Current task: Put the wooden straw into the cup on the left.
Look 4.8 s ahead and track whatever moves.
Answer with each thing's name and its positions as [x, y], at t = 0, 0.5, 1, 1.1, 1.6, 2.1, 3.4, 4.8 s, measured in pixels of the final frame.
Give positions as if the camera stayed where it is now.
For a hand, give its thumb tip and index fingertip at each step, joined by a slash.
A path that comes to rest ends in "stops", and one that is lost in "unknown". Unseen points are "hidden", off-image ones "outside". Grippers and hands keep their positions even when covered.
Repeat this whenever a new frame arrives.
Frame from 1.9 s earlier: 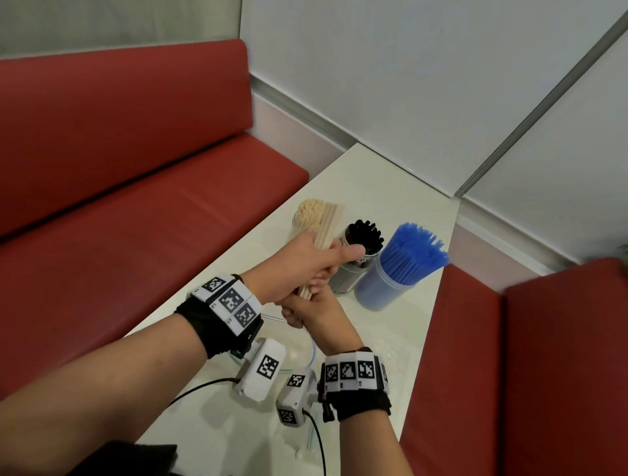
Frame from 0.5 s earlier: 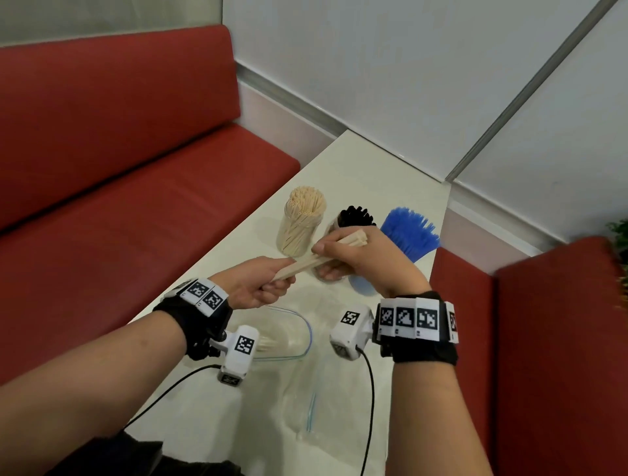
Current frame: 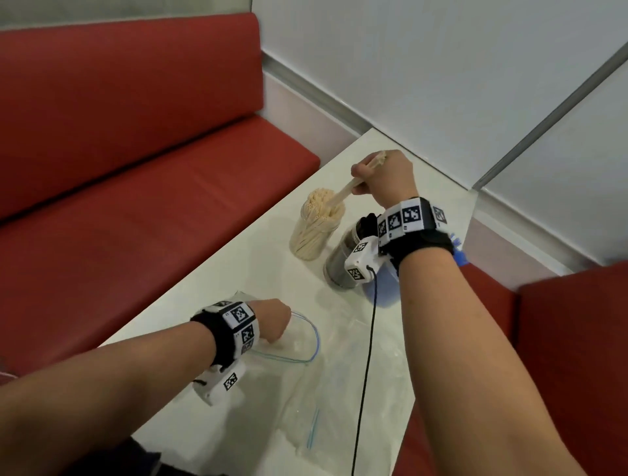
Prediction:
clear zip bag with blue-green seal: [275, 342] [275, 342] [275, 342] [275, 342] [252, 329] [268, 342] stops
bunch of wooden straws: [353, 183] [336, 198] hidden hidden hidden hidden hidden hidden
bunch of wooden straws: hidden hidden hidden hidden hidden [290, 283] [337, 257] [355, 187]
left hand: [274, 331]/[272, 333] [269, 345]/[273, 334] [271, 341]/[270, 337] [272, 338]/[263, 341] [286, 334]/[281, 335] [329, 248]/[302, 271] [318, 226]/[314, 287] [265, 339]/[270, 333]
right hand: [358, 172]/[357, 176] [322, 195]/[337, 195] [302, 219]/[328, 196] [311, 206]/[330, 184] [289, 292]/[274, 304] [315, 277]/[281, 293] [364, 215]/[335, 239] [366, 177]/[365, 182]

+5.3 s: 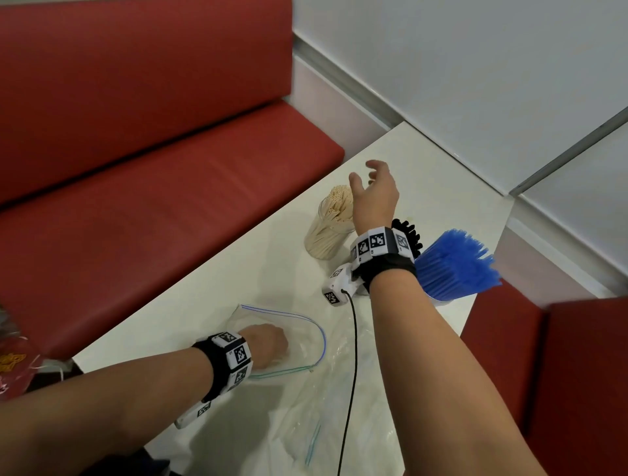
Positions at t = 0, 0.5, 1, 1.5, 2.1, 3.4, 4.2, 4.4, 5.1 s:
clear zip bag with blue-green seal: [273, 347] [273, 347] [262, 338] [269, 364] [269, 364] [269, 364] [269, 364] [269, 364] [260, 341]
bunch of wooden straws: hidden hidden hidden [295, 290] [303, 257] [374, 197] hidden hidden hidden
left hand: [273, 344]/[274, 342] [280, 350]/[278, 343] [298, 345]/[278, 353] [333, 247]/[306, 272] [322, 227]/[301, 256] [314, 240]/[339, 221] [314, 239]/[329, 235] [308, 290]/[285, 282] [259, 293]/[267, 284]
right hand: [356, 174]/[367, 165] [316, 214]/[344, 188] [275, 280]/[271, 305] [307, 294]/[275, 300] [334, 280]/[323, 282] [378, 186]/[377, 197] [326, 198]/[335, 185] [322, 235]/[309, 237] [246, 348]/[244, 347]

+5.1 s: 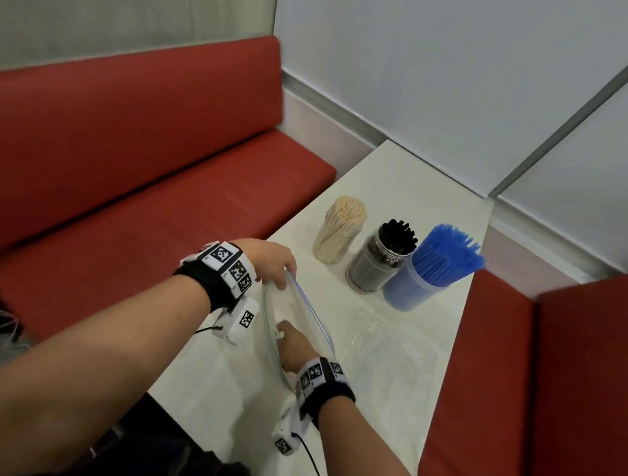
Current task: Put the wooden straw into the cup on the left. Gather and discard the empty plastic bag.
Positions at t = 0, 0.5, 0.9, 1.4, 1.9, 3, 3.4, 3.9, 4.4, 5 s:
clear zip bag with blue-green seal: [289, 329] [272, 329] [270, 334] [274, 330] [283, 274] [368, 229] [411, 252] [389, 235] [363, 267] [383, 322]
single wooden straw: hidden [341, 235] [355, 195] [361, 205] hidden hidden hidden hidden hidden hidden
left hand: [285, 286]/[290, 280] [253, 273]/[261, 281] [254, 277]/[263, 282] [261, 275]/[270, 279] [293, 250]/[298, 251] [344, 229]/[357, 229] [336, 193]/[340, 206] [321, 206]/[332, 211] [273, 285]/[267, 284] [393, 270]/[393, 255]
right hand: [276, 339]/[273, 339] [358, 237]/[359, 238] [386, 185]/[379, 190] [384, 184]/[379, 189] [259, 289]/[296, 240] [390, 271]/[403, 268] [456, 327]/[458, 321] [424, 331]/[431, 325] [442, 325]/[438, 314] [461, 326]/[459, 322]

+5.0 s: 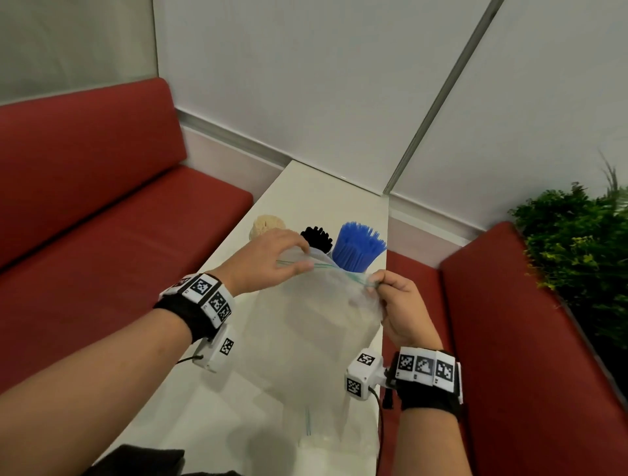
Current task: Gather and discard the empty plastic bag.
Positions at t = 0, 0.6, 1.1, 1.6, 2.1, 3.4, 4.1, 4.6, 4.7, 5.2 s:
clear zip bag with blue-green seal: [314, 309] [311, 296] [282, 265] [326, 263] [321, 283] [306, 384] [317, 376] [240, 314] [201, 322] outside
clear plastic bag with blue strip: [329, 398] [329, 398] [329, 398] [329, 398] [329, 398] [329, 398] [333, 359] [236, 348] [200, 353] outside
left hand: [310, 264]/[309, 253] [275, 218]/[282, 211] [221, 215]/[226, 211] [262, 226]/[264, 223] [249, 215]/[279, 225] [281, 308]/[287, 319] [323, 388]/[298, 345] [203, 310]/[213, 302] unknown
right hand: [371, 294]/[365, 289] [376, 290]/[356, 277] [280, 304]/[308, 312] [364, 311]/[350, 315] [398, 301]/[379, 300] [392, 351]/[392, 328] [315, 388]/[353, 363] [245, 345]/[240, 345] unknown

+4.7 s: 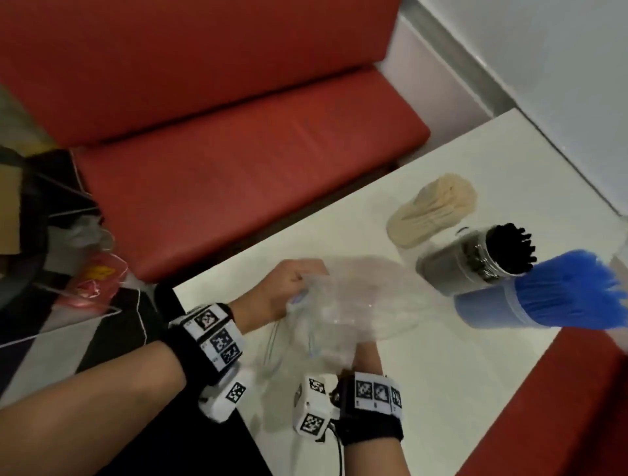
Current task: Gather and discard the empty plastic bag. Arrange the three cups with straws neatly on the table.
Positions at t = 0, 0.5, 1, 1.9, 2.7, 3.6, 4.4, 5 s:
clear cup of black straws: [476, 259] [476, 259] [476, 259] [476, 259] [476, 259] [476, 259] [497, 248] [522, 229]
cup of blue straws: [545, 294] [545, 294] [545, 294] [545, 294] [545, 294] [545, 294] [567, 291] [573, 276]
clear zip bag with blue-green seal: [324, 273] [129, 190] [100, 208] [166, 258] [184, 270] hidden hidden hidden
clear plastic bag with blue strip: [306, 308] [82, 176] [41, 193] [113, 227] [155, 246] hidden hidden hidden

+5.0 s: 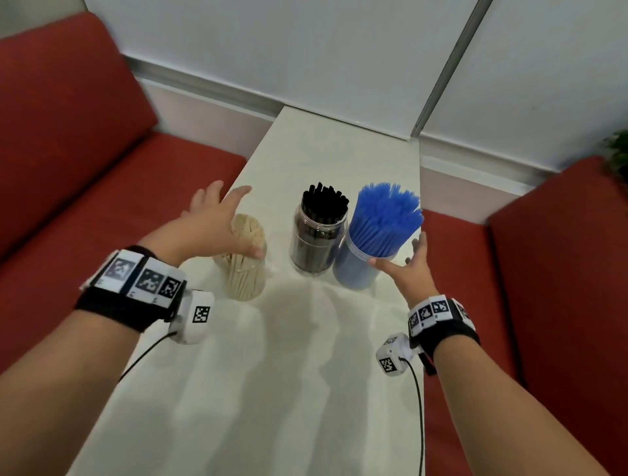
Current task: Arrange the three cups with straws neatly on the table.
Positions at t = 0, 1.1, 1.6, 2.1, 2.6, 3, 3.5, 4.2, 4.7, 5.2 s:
clear cup of wooden straws: [245, 257] [274, 228] [272, 224] [272, 224] [274, 224] [272, 218] [271, 214] [271, 229] [269, 217] [273, 212]
clear cup of black straws: [318, 230] [318, 230] [318, 230] [318, 230] [318, 230] [318, 230] [304, 213] stops
cup of blue straws: [376, 236] [369, 235] [367, 228] [367, 228] [362, 233] [370, 215] [370, 215] [370, 215] [370, 215] [372, 230]
left hand: [265, 253]/[245, 187] [305, 221]/[300, 196] [296, 168]/[288, 165] [297, 195]/[291, 176] [287, 199]/[289, 186] [302, 189]/[273, 149] [283, 196]/[273, 175] [294, 193]/[294, 178] [273, 235]/[244, 177] [272, 228]/[256, 173]
right hand: [370, 258]/[422, 233] [347, 218]/[365, 182] [387, 172]/[392, 160] [360, 195]/[379, 176] [363, 210]/[367, 188] [307, 159]/[317, 136] [305, 175]/[306, 177] [298, 184]/[315, 165] [426, 234]/[444, 233] [397, 246]/[390, 241]

